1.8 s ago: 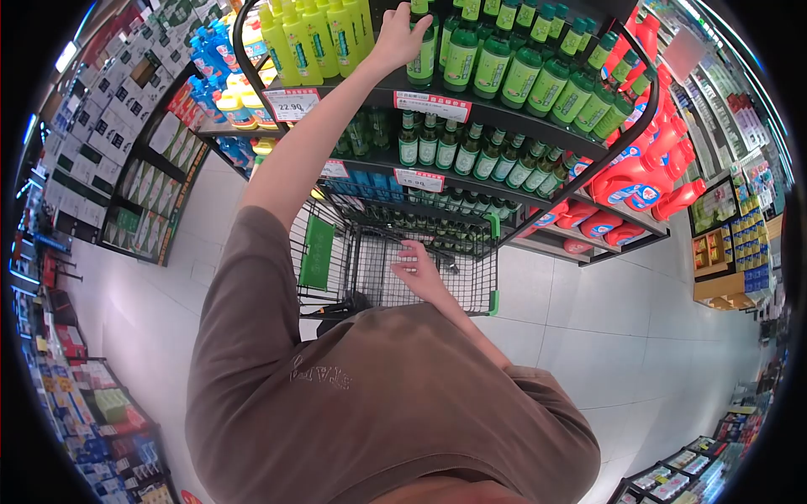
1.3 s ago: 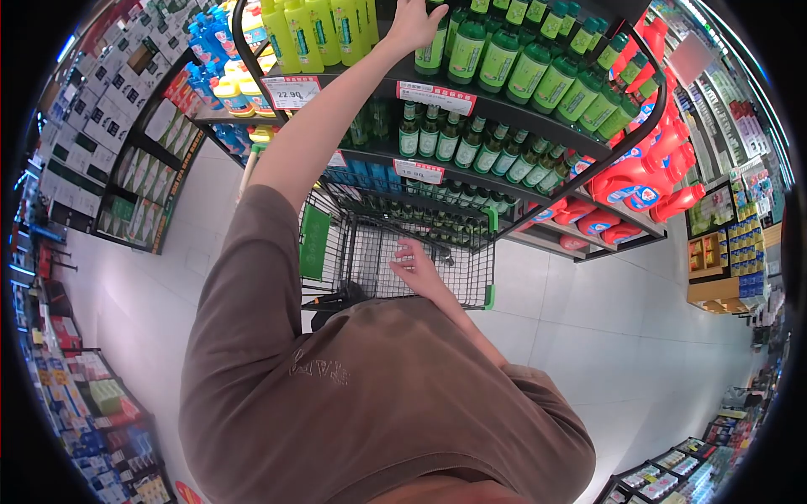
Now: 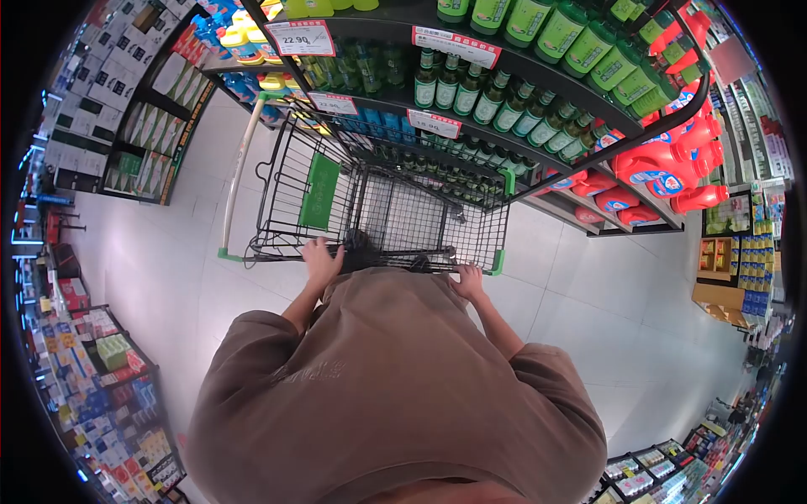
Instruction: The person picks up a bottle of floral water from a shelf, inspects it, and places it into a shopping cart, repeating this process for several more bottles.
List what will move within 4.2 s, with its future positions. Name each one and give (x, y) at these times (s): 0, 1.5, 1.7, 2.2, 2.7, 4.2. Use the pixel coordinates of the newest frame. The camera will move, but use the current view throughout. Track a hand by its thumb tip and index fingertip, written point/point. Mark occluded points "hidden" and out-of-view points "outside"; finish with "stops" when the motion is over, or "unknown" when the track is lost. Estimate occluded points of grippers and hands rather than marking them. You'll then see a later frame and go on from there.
left hand: (341, 247)/(325, 239) (325, 266)/(318, 261) (327, 264)/(322, 260) (326, 265)/(325, 257) (323, 260)/(328, 258) (337, 223)/(338, 226)
right hand: (445, 276)/(453, 269) (419, 275)/(436, 263) (412, 274)/(437, 264) (413, 273)/(437, 265) (416, 265)/(428, 267) (394, 73)/(401, 67)

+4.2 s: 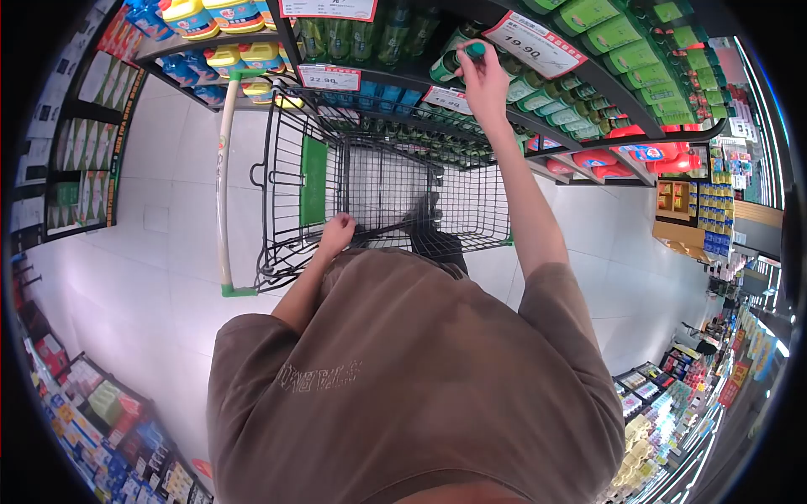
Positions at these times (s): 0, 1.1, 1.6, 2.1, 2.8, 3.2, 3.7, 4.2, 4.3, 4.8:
green glass floral water bottle: (453, 63) (448, 195) (419, 188) (380, 215) (379, 224) (380, 213) (352, 169) (346, 146) (349, 145) (342, 141)
left hand: (352, 219)/(351, 221) (422, 208)/(461, 233) (383, 186)/(397, 182) (398, 212)/(382, 203) (392, 223)/(384, 213) (384, 214)/(377, 207) (359, 167)/(347, 163) (346, 144)/(333, 144) (347, 142)/(335, 142) (336, 135)/(325, 137)
right hand: (460, 56)/(466, 49) (488, 114)/(444, 108) (422, 176)/(419, 169) (387, 224)/(384, 207) (385, 232)/(383, 189) (397, 234)/(401, 201) (432, 255)/(448, 243) (434, 259)/(448, 247) stops

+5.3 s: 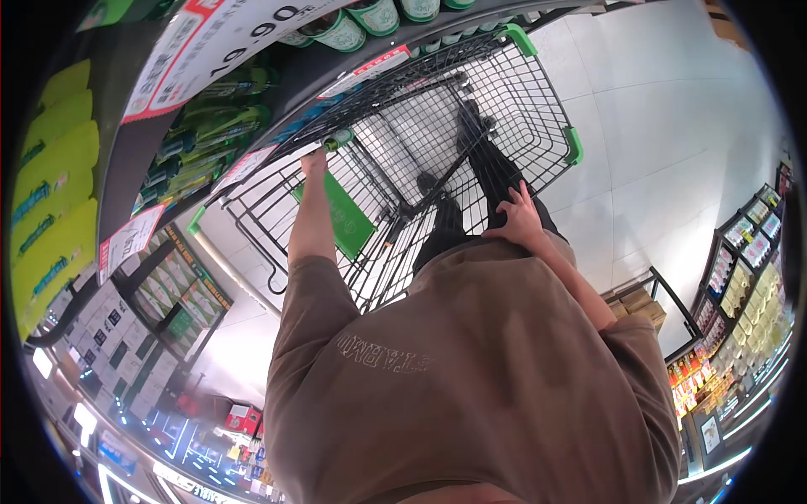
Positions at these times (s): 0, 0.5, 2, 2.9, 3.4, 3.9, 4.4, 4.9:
green glass floral water bottle: (338, 30) (338, 30) (325, 40) (321, 315) (370, 311) (382, 297) (390, 295) (390, 302)
left hand: (321, 146)/(322, 156) (351, 181)/(332, 188) (387, 263)/(389, 259) (315, 308)/(329, 280) (355, 387)/(404, 363) (367, 380)/(415, 355) (373, 378)/(419, 354) (364, 363)/(378, 329)
right hand: (487, 236)/(501, 210) (485, 238)/(501, 209) (250, 38)/outside (296, 401)/(267, 386) (270, 398)/(239, 366) (294, 352)/(288, 369) (299, 348)/(303, 367) (315, 374)/(327, 361)

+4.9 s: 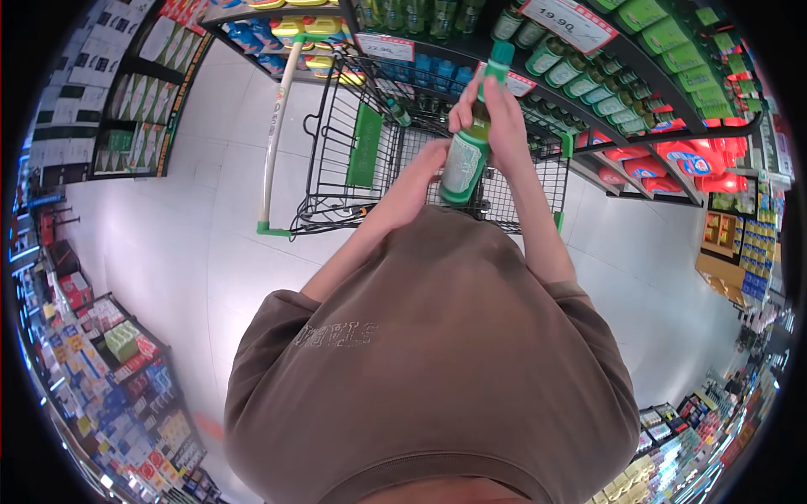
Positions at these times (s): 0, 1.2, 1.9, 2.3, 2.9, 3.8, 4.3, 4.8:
green glass floral water bottle: (470, 145) (411, 171) (399, 135) stops
left hand: (438, 149)/(455, 148) (419, 165)/(411, 161) (405, 131)/(397, 128) (405, 127)/(396, 123) (400, 122)/(390, 117) (387, 127)/(371, 116) (412, 123)/(406, 115) (525, 22)/outside
right hand: (484, 81)/(466, 98) (453, 195)/(456, 180) (489, 234)/(499, 229) (489, 235)/(498, 230) (489, 235)/(495, 231) (489, 232)/(494, 230) (490, 226)/(494, 225) (492, 223)/(493, 223)

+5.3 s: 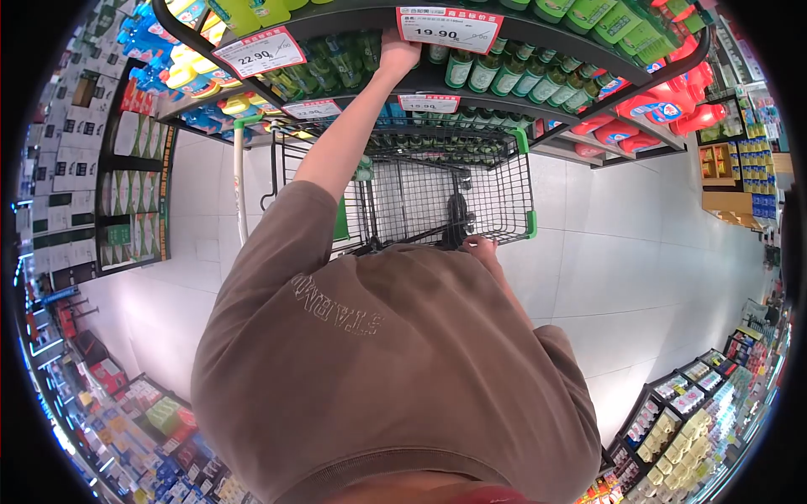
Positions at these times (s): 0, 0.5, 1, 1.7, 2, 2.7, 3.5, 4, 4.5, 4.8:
green glass floral water bottle: hidden (403, 58) (358, 118) (340, 171) (340, 172) (385, 170) (381, 217) (367, 200) (361, 192) (359, 188)
left hand: (418, 36)/(415, 31) (408, 58)/(397, 46) (329, 115)/(310, 94) (253, 145)/(281, 109) (254, 145)/(281, 112) (306, 141)/(306, 135) (363, 215)/(357, 217) (362, 194)/(352, 196) (357, 187)/(349, 191) (354, 181)/(344, 186)
right hand: (462, 243)/(463, 242) (464, 239)/(465, 239) (449, 212)/(449, 210) (348, 241)/(327, 240) (349, 244)/(332, 233) (394, 206)/(353, 235) (448, 238)/(451, 223) (475, 249)/(476, 247) stops

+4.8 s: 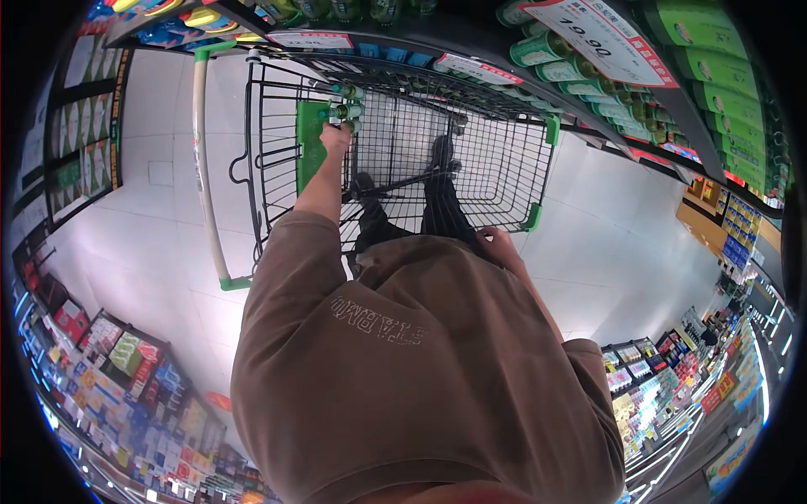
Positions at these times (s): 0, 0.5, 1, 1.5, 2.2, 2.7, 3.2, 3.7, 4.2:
green glass floral water bottle: hidden hidden hidden hidden (529, 28) (515, 30) (496, 33) (372, 191) (328, 293)
left hand: (344, 123)/(330, 125) (337, 124)/(323, 130) (332, 125)/(321, 123) (355, 177)/(341, 170) (542, 8)/outside unknown
right hand: (477, 235)/(478, 233) (477, 235)/(478, 232) (476, 234)/(478, 231) (463, 231)/(466, 226) (454, 239)/(464, 223) (453, 236)/(464, 223) (458, 235)/(467, 224) (449, 212)/(448, 198) (378, 296)/(336, 311)

